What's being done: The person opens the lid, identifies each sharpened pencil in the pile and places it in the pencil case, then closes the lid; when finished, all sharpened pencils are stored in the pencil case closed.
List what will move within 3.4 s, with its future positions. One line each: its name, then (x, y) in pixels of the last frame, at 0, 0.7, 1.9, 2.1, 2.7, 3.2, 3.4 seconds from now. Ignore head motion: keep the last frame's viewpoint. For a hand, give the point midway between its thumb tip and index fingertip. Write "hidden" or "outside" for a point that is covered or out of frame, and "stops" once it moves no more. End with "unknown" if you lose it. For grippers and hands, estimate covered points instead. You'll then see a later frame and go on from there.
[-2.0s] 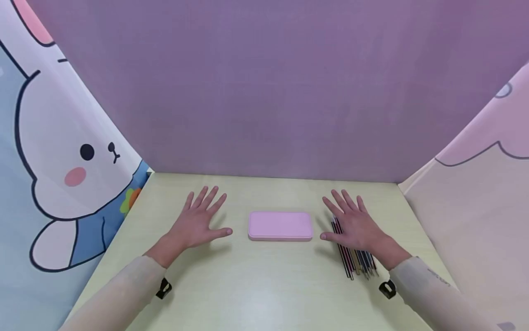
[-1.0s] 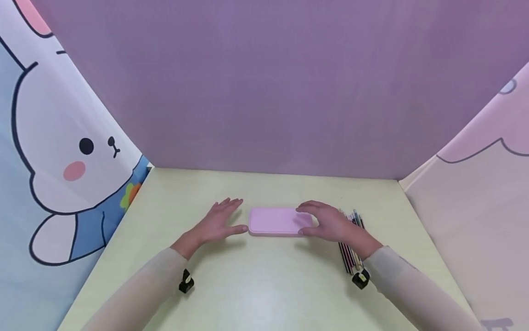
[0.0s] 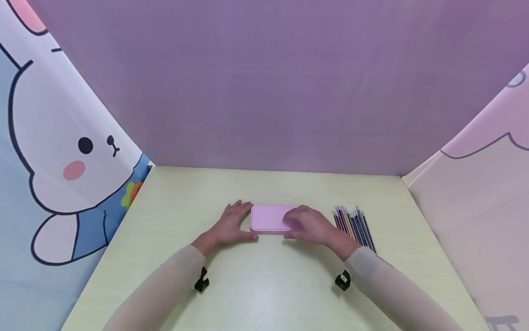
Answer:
right hand: (282, 229) (281, 229) (282, 224) (280, 225) (283, 225) (296, 221) (304, 219)

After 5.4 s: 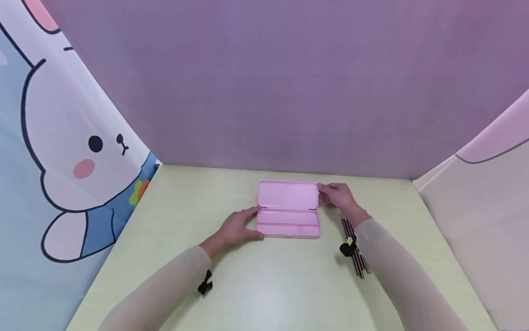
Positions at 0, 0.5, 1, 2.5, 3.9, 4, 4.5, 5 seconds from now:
pink pencil: hidden hidden hidden (381, 245) (347, 207) (332, 200) (293, 206) (286, 219)
right hand: (317, 189) (320, 191) (350, 197) (376, 234) (339, 199) (328, 196) (286, 201) (278, 217)

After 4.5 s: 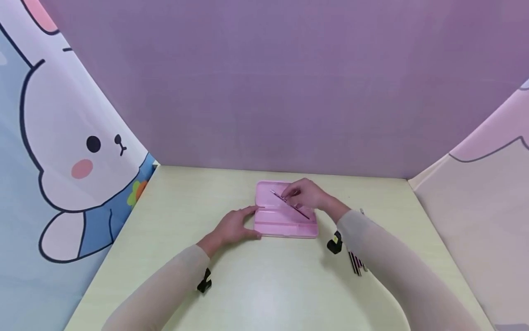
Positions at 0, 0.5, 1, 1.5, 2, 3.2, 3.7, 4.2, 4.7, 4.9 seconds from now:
pink pencil: (291, 205) (284, 218) (284, 222) (285, 222) (285, 222) hidden hidden hidden hidden hidden
right hand: (284, 200) (276, 216) (274, 220) (289, 213) (336, 207) (368, 229) (366, 230) (364, 228) (363, 227) (363, 223)

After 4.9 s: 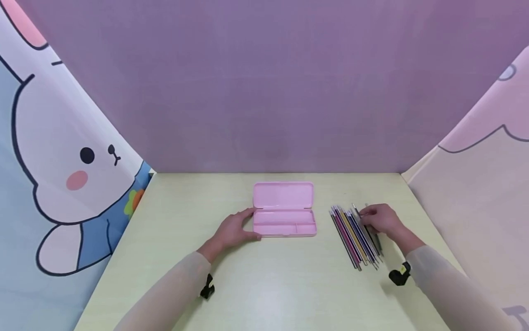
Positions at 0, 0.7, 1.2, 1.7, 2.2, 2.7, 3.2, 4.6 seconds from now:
black pencil: (366, 231) (330, 199) (290, 198) (286, 211) (282, 219) stops
right hand: (359, 218) (323, 192) (280, 192) (275, 208) (272, 218) (272, 219) (291, 212) (356, 224)

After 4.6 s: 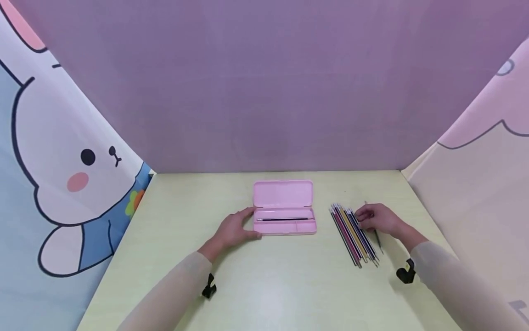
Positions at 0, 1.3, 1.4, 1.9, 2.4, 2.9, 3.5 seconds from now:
dark striped pencil: (365, 234) (365, 233) (365, 234) (365, 228) (356, 212) (320, 204) (286, 206)
right hand: (356, 222) (358, 223) (358, 224) (358, 218) (350, 202) (313, 201) (279, 205)

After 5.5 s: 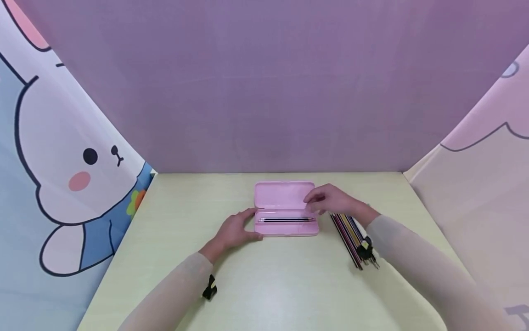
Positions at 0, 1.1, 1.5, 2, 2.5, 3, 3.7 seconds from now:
dark pencil with white eraser: hidden (364, 238) (364, 238) (364, 238) (364, 237) (365, 234) (339, 204)
right hand: (305, 205) (355, 223) (356, 227) (357, 228) (358, 229) (360, 224) (332, 196)

